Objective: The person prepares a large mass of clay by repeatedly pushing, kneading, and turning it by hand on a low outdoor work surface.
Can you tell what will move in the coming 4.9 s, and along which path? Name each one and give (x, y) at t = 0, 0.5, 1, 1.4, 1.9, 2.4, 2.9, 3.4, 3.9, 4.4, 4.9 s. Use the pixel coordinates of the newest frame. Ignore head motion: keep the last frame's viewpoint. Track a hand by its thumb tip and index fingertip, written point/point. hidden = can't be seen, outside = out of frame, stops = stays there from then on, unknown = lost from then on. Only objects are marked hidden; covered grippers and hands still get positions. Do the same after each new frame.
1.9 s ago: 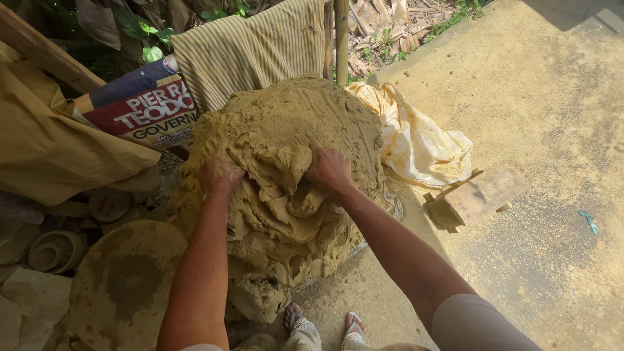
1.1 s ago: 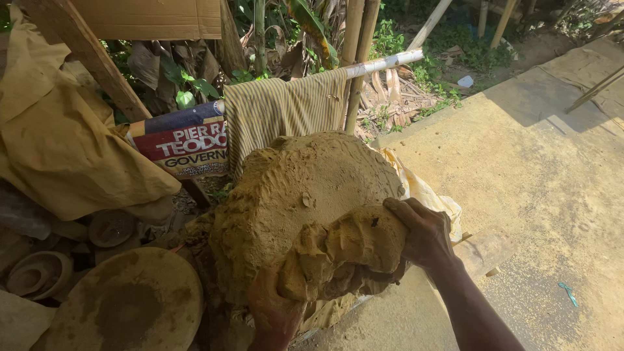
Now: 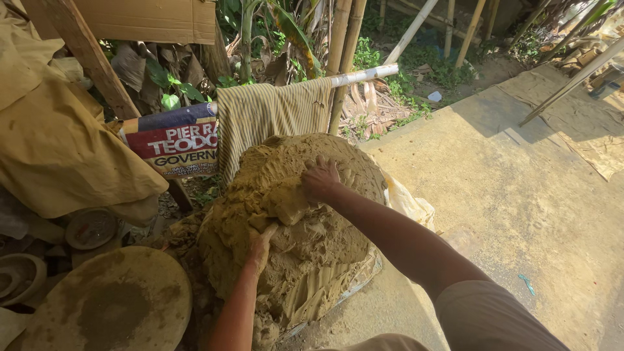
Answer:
kneaded lump of brown clay: (293, 198) (299, 198) (297, 196) (307, 216) (291, 166) (307, 223) (306, 194) (287, 170) (316, 229) (315, 207) (303, 171)
left hand: (273, 224)/(258, 217) (225, 267)/(194, 243) (294, 219)/(283, 167) (286, 226)/(294, 203) (287, 174)/(272, 158) (289, 251)/(286, 213) (289, 205)/(289, 178) (274, 168)/(265, 151) (277, 234)/(280, 191) (305, 217)/(308, 186) (288, 170)/(284, 147)
right hand: (302, 193)/(306, 189) (349, 205)/(346, 201) (322, 163)/(320, 150) (319, 233)/(331, 185) (301, 160)/(312, 145) (338, 234)/(347, 200) (309, 218)/(320, 169) (297, 156)/(304, 142) (338, 277)/(341, 242) (332, 227)/(332, 183) (315, 160)/(321, 148)

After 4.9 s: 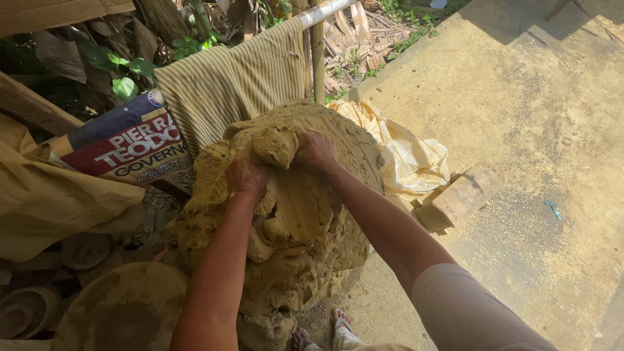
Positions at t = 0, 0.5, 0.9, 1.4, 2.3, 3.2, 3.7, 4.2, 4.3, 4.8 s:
kneaded lump of brown clay: (278, 166) (309, 251) (305, 221) (288, 163) (307, 225) (326, 238) (326, 235) (326, 187) (329, 177) (307, 236)
left hand: (261, 168)/(249, 140) (305, 290)/(289, 222) (306, 234)/(288, 197) (269, 164)/(263, 147) (311, 227)/(319, 204) (302, 236)/(325, 223) (331, 227)/(344, 207) (305, 172)/(316, 157) (319, 162)/(306, 162) (321, 272)/(327, 251)
right hand: (288, 151)/(293, 132) (346, 296)/(340, 262) (309, 253)/(324, 191) (295, 159)/(303, 134) (321, 258)/(337, 200) (339, 266)/(366, 231) (334, 273)/(359, 212) (349, 181)/(356, 160) (352, 179)/(355, 158) (355, 271)/(360, 214)

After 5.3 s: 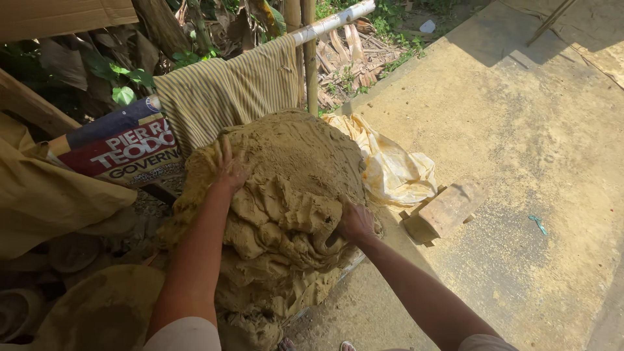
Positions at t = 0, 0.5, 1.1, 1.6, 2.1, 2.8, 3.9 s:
kneaded lump of brown clay: (288, 214) (293, 233) (296, 212) (319, 254) (299, 238) (242, 207) (240, 147)
left hand: (249, 156)/(234, 128) (294, 265)/(261, 228) (254, 191)/(241, 164) (291, 269)/(277, 249) (263, 256)/(250, 249) (257, 238)/(203, 180) (232, 150)/(226, 153)
right hand: (341, 210)/(341, 198) (342, 207)/(337, 189) (348, 214)/(343, 191) (352, 263)/(367, 230) (329, 190)/(307, 174) (231, 193)/(245, 183) (237, 154)/(243, 120)

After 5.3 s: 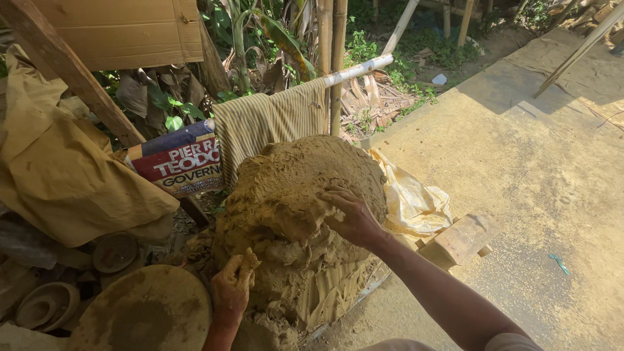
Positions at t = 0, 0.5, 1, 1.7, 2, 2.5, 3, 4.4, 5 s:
kneaded lump of brown clay: (295, 214) (302, 207) (292, 190) (300, 216) (302, 225) stops
left hand: (251, 257)/(255, 265) (299, 247)/(282, 188) (286, 213)/(268, 188) (277, 231)/(271, 223) (288, 248)/(282, 225) (290, 251)/(281, 220) (292, 248)/(286, 221) (290, 249)/(285, 218) (291, 246)/(288, 213)
right hand: (323, 228)/(316, 193) (315, 245)/(316, 183) (304, 207)/(303, 164) (323, 217)/(321, 193) (326, 232)/(320, 226) (325, 235)/(320, 229) (329, 249)/(335, 240) (353, 255)/(344, 242) (368, 280)/(360, 280)

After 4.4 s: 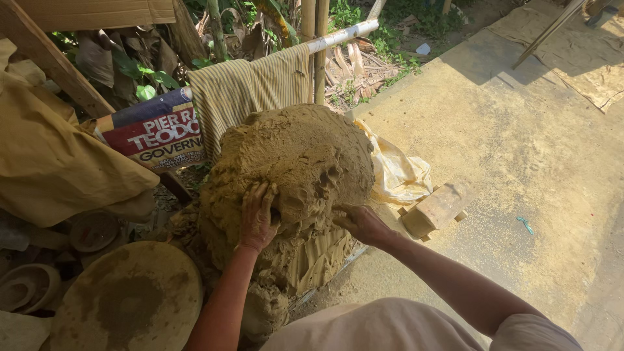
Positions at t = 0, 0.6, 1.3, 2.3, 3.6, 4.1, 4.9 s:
kneaded lump of brown clay: (297, 198) (294, 197) (293, 192) (282, 197) (291, 191) (293, 190) (281, 154)
left hand: (280, 221)/(274, 190) (281, 218)/(278, 185) (254, 212)/(257, 189) (244, 200)/(240, 210) (274, 209)/(247, 142) (297, 216)/(284, 169) (271, 154)/(258, 138)
right hand: (343, 225)/(334, 213) (358, 249)/(349, 250) (312, 166)/(310, 142) (311, 178)/(311, 159) (324, 193)/(321, 150) (306, 201)/(301, 160) (292, 140)/(298, 122)

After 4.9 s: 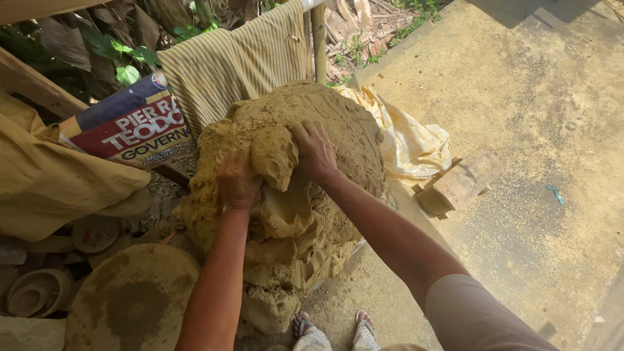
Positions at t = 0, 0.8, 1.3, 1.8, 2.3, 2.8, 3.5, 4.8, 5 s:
kneaded lump of brown clay: (275, 166) (299, 203) (277, 151) (312, 231) (304, 208) (293, 155) (321, 219) (310, 229) (291, 218)
left hand: (264, 165)/(246, 149) (294, 217)/(293, 185) (265, 153)/(256, 127) (295, 250)/(298, 202) (289, 208)/(298, 187) (274, 149)/(272, 138) (322, 255)/(328, 200) (307, 260)/(323, 239) (263, 214)/(263, 193)
right hand: (286, 148)/(290, 128) (302, 232)/(307, 175) (290, 139)/(287, 124) (333, 288)/(332, 253) (314, 240)/(322, 177) (308, 136)/(313, 114) (354, 264)/(358, 208) (351, 268)/(357, 211) (322, 255)/(325, 194)

